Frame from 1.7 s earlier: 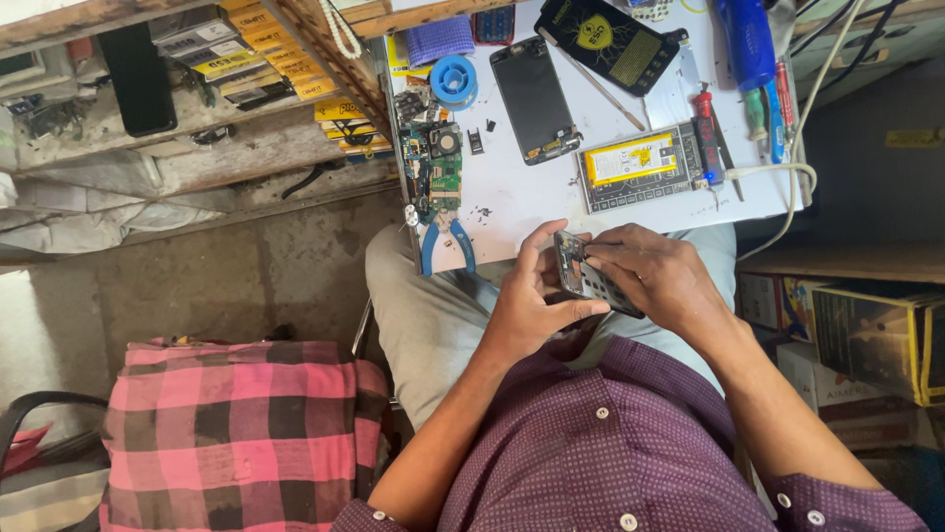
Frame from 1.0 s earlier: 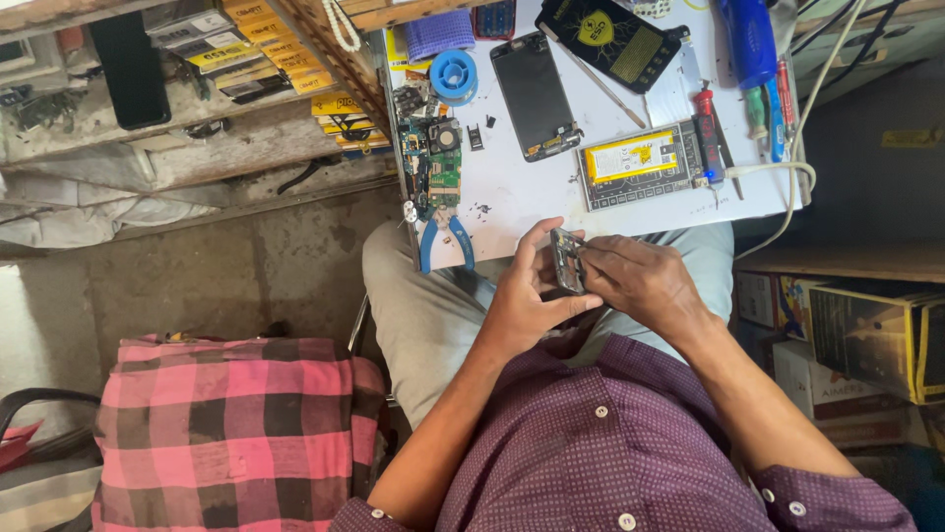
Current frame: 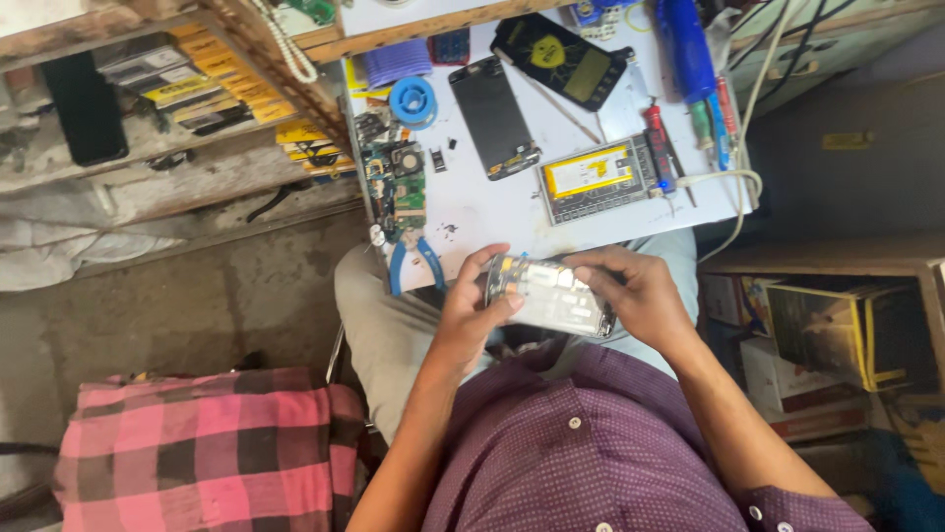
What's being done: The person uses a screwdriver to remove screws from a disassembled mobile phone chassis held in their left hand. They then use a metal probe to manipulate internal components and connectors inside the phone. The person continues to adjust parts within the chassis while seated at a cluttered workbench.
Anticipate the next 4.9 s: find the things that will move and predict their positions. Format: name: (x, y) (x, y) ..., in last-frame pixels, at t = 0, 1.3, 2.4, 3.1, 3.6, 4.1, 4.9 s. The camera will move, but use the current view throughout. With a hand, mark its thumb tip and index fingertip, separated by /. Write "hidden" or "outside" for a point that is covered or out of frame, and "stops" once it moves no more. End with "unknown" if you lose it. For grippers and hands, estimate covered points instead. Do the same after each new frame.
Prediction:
open phone chassis: (551, 296) (523, 261) (535, 258) (537, 258) (535, 259) (528, 256) (550, 266)
thin metal probe: (561, 109) hidden (579, 272) (572, 271) (571, 272) (571, 272) (688, 263)
left hand: (520, 304)/(509, 247) (482, 269)/(484, 249) (502, 257)/(502, 241) (503, 255)/(505, 239) (502, 257)/(504, 240) (495, 254)/(497, 238) (506, 267)/(509, 251)
right hand: (579, 275)/(569, 260) (561, 96)/(555, 73) (618, 292)/(589, 265) (617, 296)/(581, 266) (609, 294)/(579, 267) (593, 287)/(577, 265) (655, 287)/(662, 274)

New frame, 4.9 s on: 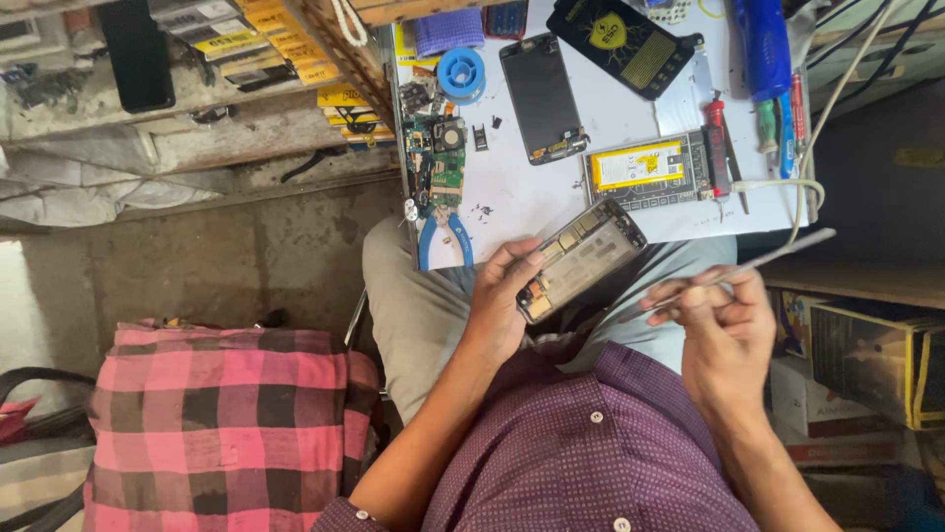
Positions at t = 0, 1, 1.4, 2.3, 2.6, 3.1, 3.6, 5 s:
open phone chassis: (580, 260) (590, 263) (592, 261) (588, 275) (595, 268) (566, 249) (574, 250) (549, 277)
thin metal probe: (731, 273) (689, 281) (685, 280) (659, 279) (692, 280) (647, 283) (600, 282) (652, 187)
small metal shield plate: hidden hidden hidden hidden hidden (545, 264) (554, 267) (601, 205)
left hand: (535, 257)/(540, 240) (577, 277)/(559, 221) (579, 275)/(561, 219) (587, 287)/(560, 229) (591, 287)/(563, 224) (523, 245)/(564, 220) (518, 244)/(564, 219) (501, 255)/(556, 239)
right hand: (690, 293)/(700, 281) (653, 271)/(685, 272) (646, 270)/(679, 270) (640, 277)/(657, 279) (660, 269)/(680, 272) (613, 286)/(611, 265) (565, 286)/(563, 252) (614, 206)/(624, 202)

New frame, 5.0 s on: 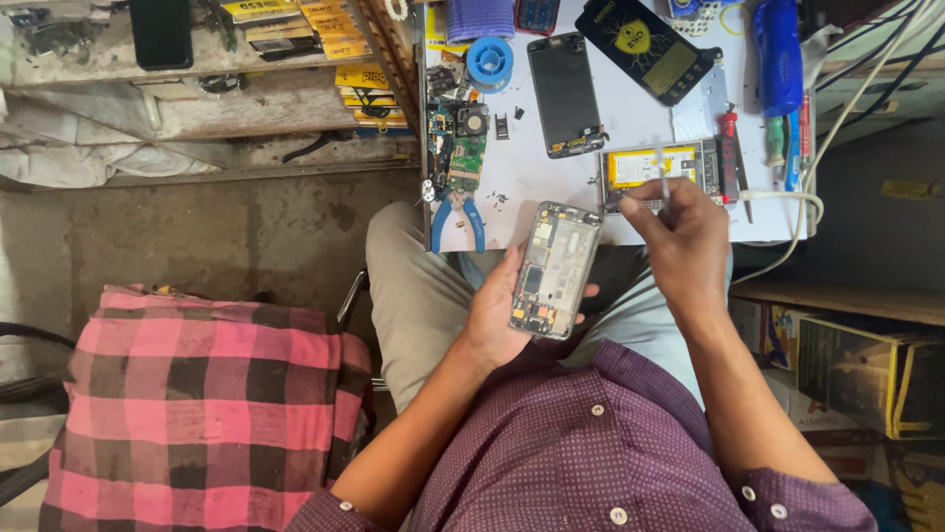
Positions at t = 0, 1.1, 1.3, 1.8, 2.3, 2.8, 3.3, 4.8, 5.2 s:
open phone chassis: (555, 270) (659, 187) (677, 173) (666, 172) (655, 186) (655, 190) (657, 193) (629, 211) (628, 218)
thin metal probe: (664, 189) (775, 196) (787, 190) (773, 187) (759, 201) (757, 205) (755, 205) (725, 218) (723, 222)
left hand: (509, 245)/(564, 234) (627, 184)/(627, 152) (658, 166)/(655, 132) (643, 164)/(638, 125) (623, 184)/(622, 140) (624, 186)/(618, 144) (622, 185)/(621, 150) (593, 203)/(589, 176) (593, 207)/(590, 181)
right hand: (625, 205)/(635, 202) (740, 179)/(747, 170) (752, 175)/(761, 166) (740, 173)/(743, 164) (729, 183)/(730, 178) (730, 185)/(729, 180) (729, 186)/(727, 181) (695, 206)/(698, 195) (694, 207)/(693, 194)

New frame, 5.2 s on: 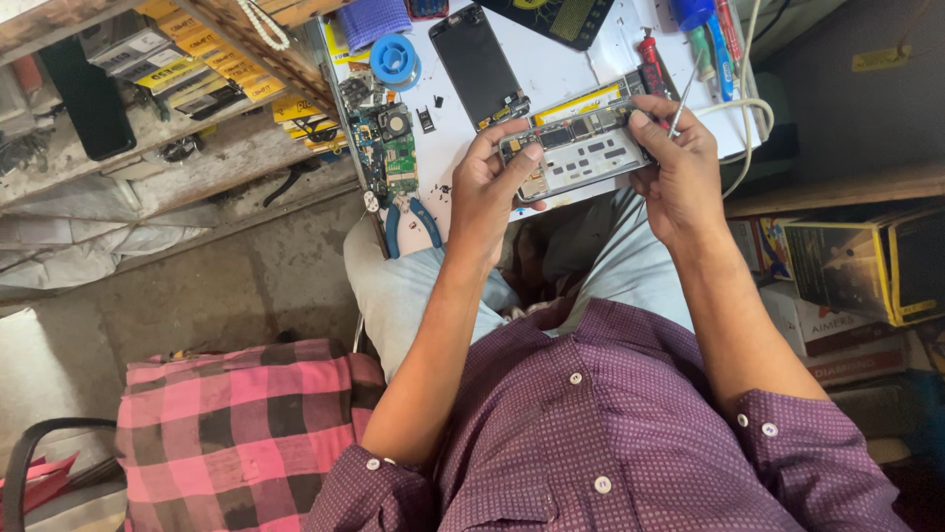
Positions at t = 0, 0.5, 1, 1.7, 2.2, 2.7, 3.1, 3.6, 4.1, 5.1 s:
open phone chassis: (576, 151) (576, 155) (577, 171) (570, 194) (570, 194) (550, 189) (540, 190) stops
thin metal probe: (675, 123) (666, 123) (661, 126) (643, 176) (644, 176) (636, 149) (567, 203) (557, 200) stops
left hand: (533, 150)/(528, 125) (519, 143)/(524, 134) (520, 157)/(524, 154) (540, 184)/(555, 164) (539, 185)/(557, 167) (523, 185)/(525, 163) (513, 190)/(511, 167) stops
right hand: (639, 117)/(637, 104) (639, 115)/(618, 116) (635, 119)/(610, 121) (628, 121)/(594, 132) (633, 119)/(596, 135) (641, 170)/(634, 135) (584, 223)/(571, 198) (574, 219)/(558, 197) stops

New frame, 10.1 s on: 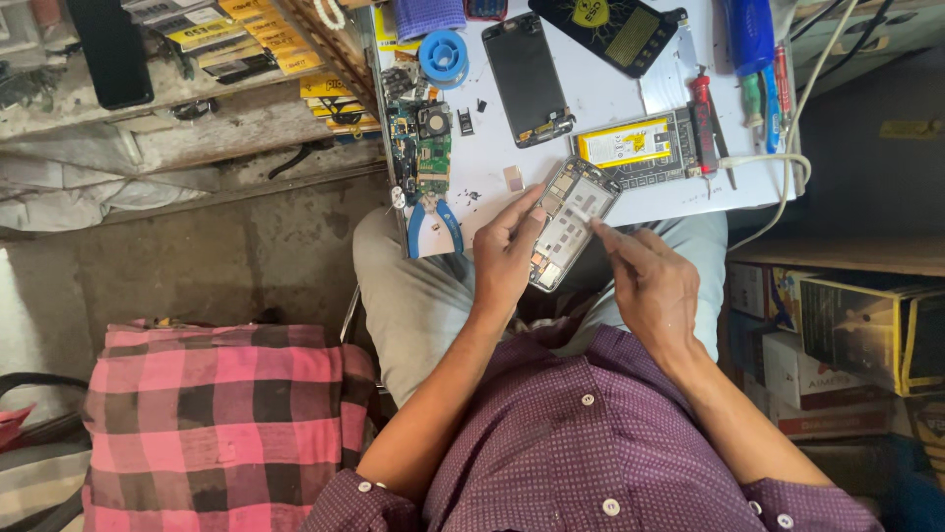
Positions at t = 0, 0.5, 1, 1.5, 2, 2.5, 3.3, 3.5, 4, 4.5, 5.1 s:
open phone chassis: (570, 223) (572, 223) (573, 226) (567, 222) (541, 205) (556, 211) (574, 220) (575, 213) (576, 210) (565, 214) (544, 217)
thin metal probe: (596, 226) (595, 224) (595, 224) (640, 216) (651, 212) (631, 210) (627, 206) (627, 202) (630, 199) (641, 181) hidden
left hand: (541, 213)/(540, 187) (543, 215)/(540, 190) (542, 216)/(539, 192) (535, 212)/(532, 189) (507, 200)/(507, 174) (525, 207)/(520, 185) (546, 220)/(543, 197) (543, 216)/(539, 194) (543, 221)/(536, 191) (537, 227)/(534, 201) (522, 233)/(521, 207)
right hand: (611, 251)/(597, 222) (609, 246)/(593, 219) (614, 246)/(594, 222) (639, 220)/(636, 193) (650, 230)/(641, 217) (615, 224)/(629, 189) (606, 207)/(613, 190) (606, 201)/(613, 186) (608, 198)/(616, 181) (633, 191)/(639, 171) (721, 35)/(711, 1)

